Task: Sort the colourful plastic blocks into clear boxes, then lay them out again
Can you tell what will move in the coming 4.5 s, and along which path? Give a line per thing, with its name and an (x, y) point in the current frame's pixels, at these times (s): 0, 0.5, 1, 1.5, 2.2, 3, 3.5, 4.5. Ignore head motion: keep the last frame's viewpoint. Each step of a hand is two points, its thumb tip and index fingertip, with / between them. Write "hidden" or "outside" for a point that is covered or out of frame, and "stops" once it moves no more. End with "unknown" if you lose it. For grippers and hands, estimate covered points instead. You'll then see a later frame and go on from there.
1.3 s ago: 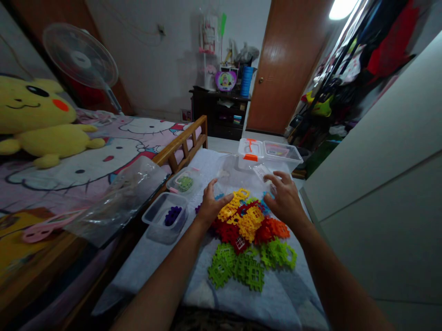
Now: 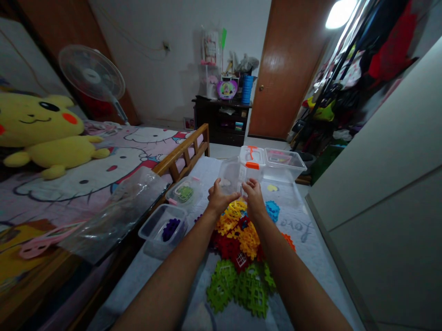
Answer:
small clear plastic box: (231, 177) (224, 162) (228, 162) (230, 164) (228, 170) stops
clear box with pink latches: (184, 193) (184, 193) (184, 193) (184, 193) (200, 189) (219, 185) (240, 192) (230, 195)
small bunch of green blocks: (184, 193) (184, 193) (184, 193) (184, 193) hidden hidden (240, 195) (230, 197)
left hand: (238, 194)/(219, 180) (234, 172)/(216, 164) (237, 170)/(221, 159) (238, 170)/(223, 159) (222, 169)/(214, 158) (220, 200)/(225, 176) (237, 207)/(246, 183) (214, 187)/(216, 191)
right hand: (244, 183)/(249, 179) (285, 206)/(287, 201) (285, 211)/(287, 207) (284, 211)/(285, 207) (284, 212)/(284, 208) (284, 205)/(283, 202) (246, 188)/(244, 188) (245, 185)/(243, 190)

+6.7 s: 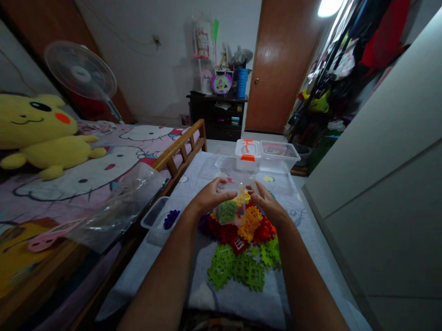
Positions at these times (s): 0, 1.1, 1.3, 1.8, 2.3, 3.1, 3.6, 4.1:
clear box with pink latches: (231, 202) (228, 193) (232, 187) (233, 187) (231, 186) (232, 186) (230, 187) (233, 182)
left hand: (236, 194)/(230, 185) (221, 189)/(217, 172) (227, 197)/(224, 171) (231, 202)/(228, 172) (230, 186)/(229, 174) (221, 183)/(220, 177) (219, 183)/(219, 178) (225, 182)/(224, 180)
right hand: (250, 194)/(245, 180) (248, 197)/(245, 182) (238, 202)/(242, 175) (233, 207)/(239, 173) (229, 209)/(236, 174) (244, 183)/(253, 174) (243, 184)/(249, 175) (244, 178)/(249, 168)

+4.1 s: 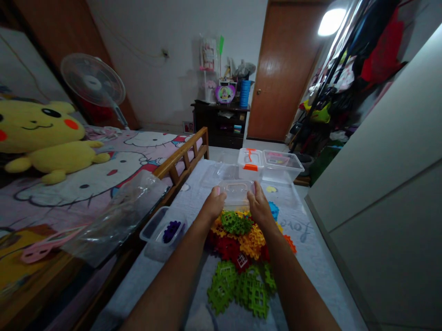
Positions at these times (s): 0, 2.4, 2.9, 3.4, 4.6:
clear box with pink latches: (235, 193) hidden hidden (210, 159) (210, 159)
right hand: (247, 189)/(253, 179) (276, 215)/(275, 209) (275, 215)/(275, 209) (276, 215)/(275, 209) (275, 204)/(272, 200)

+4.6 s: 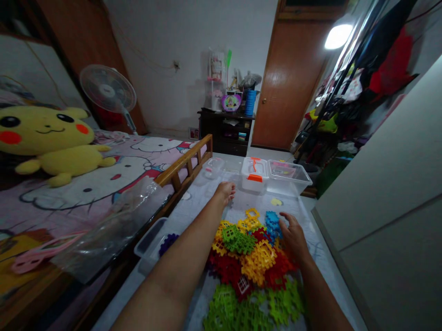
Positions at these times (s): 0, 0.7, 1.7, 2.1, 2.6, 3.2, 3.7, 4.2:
clear open plastic tub: (155, 245) (156, 238) (284, 242) (285, 255) (281, 253) (260, 255) (280, 252) (265, 243)
small bunch of green blocks: (238, 240) (238, 240) (238, 240) (228, 235) (214, 227) (207, 229) stops
small bunch of purple blocks: (168, 244) hidden (284, 246) (285, 256) (281, 247) (255, 250) (258, 282) (258, 282)
left hand: (237, 186)/(236, 184) (180, 247)/(180, 242) (257, 265)/(259, 249) (254, 282)/(256, 256) (235, 266)/(234, 247) (222, 253)/(232, 234) (241, 273)/(249, 252) (249, 259)/(248, 243)
right hand: (281, 220)/(278, 214) (273, 227)/(270, 220) (295, 248)/(298, 225) (286, 261)/(291, 231) (282, 266)/(288, 232) (258, 268)/(265, 223) (282, 263)/(291, 225) (274, 245)/(283, 216)

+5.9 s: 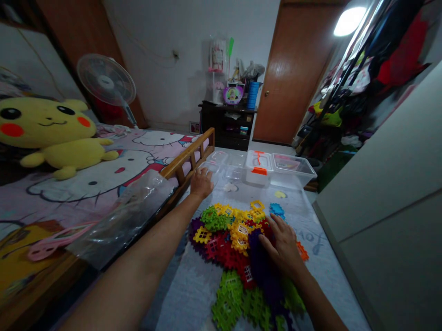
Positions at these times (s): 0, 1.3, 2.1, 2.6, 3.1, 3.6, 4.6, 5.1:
small bunch of green blocks: (215, 219) (222, 222) (213, 221) (213, 221) (209, 217) (206, 213) hidden hidden
small bunch of purple blocks: (263, 265) (263, 265) (252, 251) (250, 231) hidden hidden hidden hidden
pile of colourful plastic blocks: (247, 257) (249, 254) (247, 254) (246, 249) (247, 251) (245, 248) (254, 248) (253, 252)
left hand: (212, 182)/(212, 175) (226, 236)/(225, 210) (240, 301)/(243, 242) (249, 252)/(251, 223) (220, 225)/(216, 213) (227, 261)/(218, 219) (231, 221)/(226, 209) (245, 205)/(241, 197)
right hand: (262, 235)/(264, 218) (242, 221)/(241, 218) (255, 270)/(256, 224) (255, 237)/(254, 214) (258, 217)/(258, 208) (239, 239)/(244, 203) (265, 215)/(266, 208) (268, 220)/(272, 208)

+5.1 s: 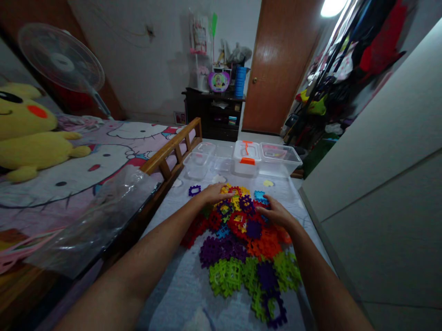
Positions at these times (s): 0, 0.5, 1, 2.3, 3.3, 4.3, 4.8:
pile of colourful plastic blocks: (242, 239) (237, 244) (234, 242) (232, 235) (232, 232) stops
left hand: (233, 196)/(229, 189) (228, 221)/(230, 203) (218, 295)/(218, 240) (235, 287)/(223, 244) (229, 284)/(224, 240) (216, 266)/(204, 224) (214, 245)/(208, 216)
right hand: (256, 208)/(260, 196) (226, 203)/(225, 194) (275, 274)/(278, 228) (228, 227)/(231, 206) (257, 249)/(250, 230) (266, 234)/(271, 212) (268, 231)/(266, 221)

